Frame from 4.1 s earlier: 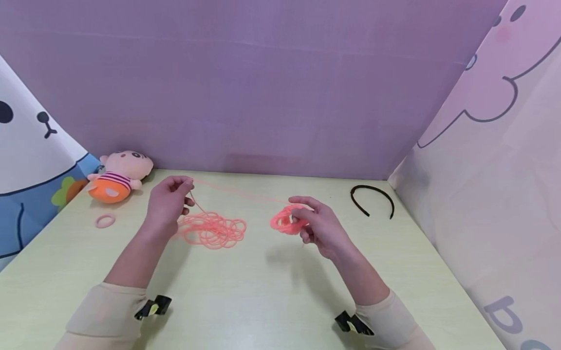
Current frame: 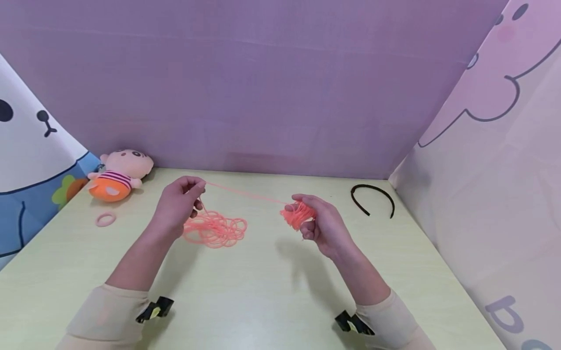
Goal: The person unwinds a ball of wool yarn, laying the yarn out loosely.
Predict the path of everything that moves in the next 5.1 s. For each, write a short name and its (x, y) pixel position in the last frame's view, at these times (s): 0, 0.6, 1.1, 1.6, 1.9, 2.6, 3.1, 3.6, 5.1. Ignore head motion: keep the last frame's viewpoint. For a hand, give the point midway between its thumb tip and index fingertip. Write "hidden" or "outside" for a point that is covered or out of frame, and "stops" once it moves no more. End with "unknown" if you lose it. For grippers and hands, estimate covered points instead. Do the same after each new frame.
coral pink wool yarn: (297, 215) (296, 217) (290, 221) (280, 229) (281, 227) (286, 224) (291, 220) (293, 216) (300, 208)
left hand: (203, 184) (202, 185) (259, 226) (273, 240) (267, 243) (244, 208) (231, 197) (201, 186) (165, 175)
right hand: (297, 199) (294, 200) (288, 205) (277, 213) (277, 212) (279, 208) (285, 204) (290, 202) (299, 194)

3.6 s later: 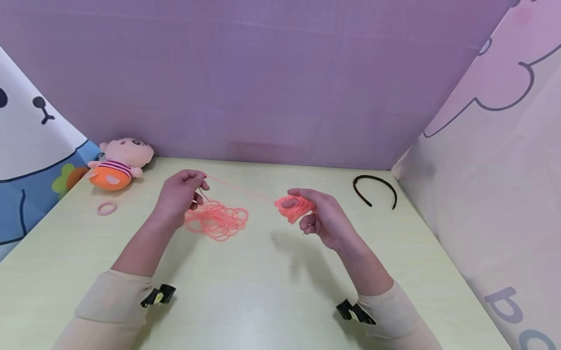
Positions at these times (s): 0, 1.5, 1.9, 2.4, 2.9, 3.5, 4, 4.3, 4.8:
left hand: (202, 177) (165, 166) (179, 169) (238, 198) (272, 225) (244, 207) (220, 184) (211, 176) (191, 168)
right hand: (292, 194) (301, 185) (299, 188) (295, 190) (293, 187) (297, 185) stops

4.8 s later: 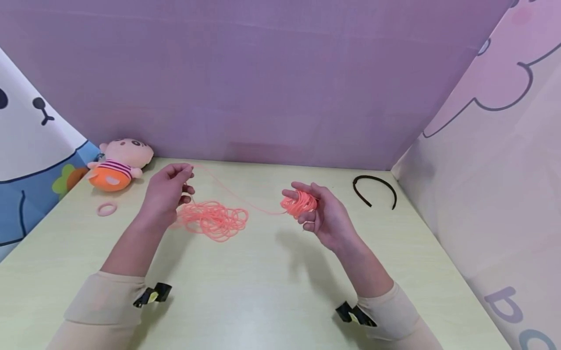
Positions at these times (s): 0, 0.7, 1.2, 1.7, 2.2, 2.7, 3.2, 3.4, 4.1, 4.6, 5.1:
coral pink wool yarn: (300, 203) (291, 208) (291, 209) (291, 209) (292, 211) (295, 208) (294, 210) (292, 211) (288, 214) (289, 215) (296, 209)
left hand: (190, 168) (261, 215) (266, 230) (244, 205) (226, 187) (210, 178) (224, 187) (246, 205) (259, 225) (236, 195) (216, 181)
right hand: (300, 185) (292, 187) (292, 188) (291, 189) (290, 190) (294, 188) (292, 189) (291, 189) (289, 191) (288, 193) (294, 189)

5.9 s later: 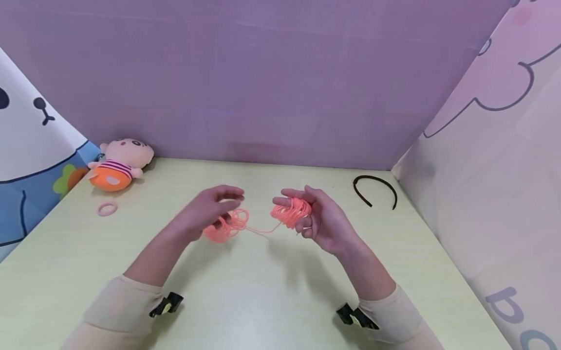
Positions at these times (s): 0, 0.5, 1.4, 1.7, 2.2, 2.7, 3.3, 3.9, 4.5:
left hand: (240, 199) (274, 231) (243, 201) (235, 193) (210, 179) (183, 170) (163, 165) (238, 199) (254, 215)

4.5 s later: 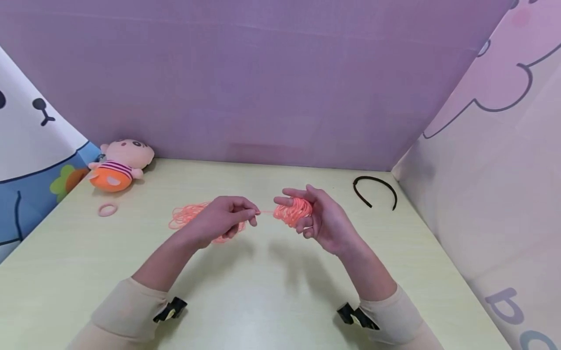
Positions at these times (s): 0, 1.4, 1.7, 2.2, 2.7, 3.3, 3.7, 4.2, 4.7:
coral pink wool yarn: (294, 212) (298, 208) (299, 208) (299, 210) (298, 210) (285, 219) (289, 220) (296, 209) (311, 198)
left hand: (255, 215) (191, 171) (193, 171) (172, 164) (164, 164) (265, 221) (251, 204) (248, 202) (223, 178)
right hand: (293, 190) (296, 189) (293, 194) (294, 196) (291, 198) (279, 211) (278, 213) (291, 195) (312, 185)

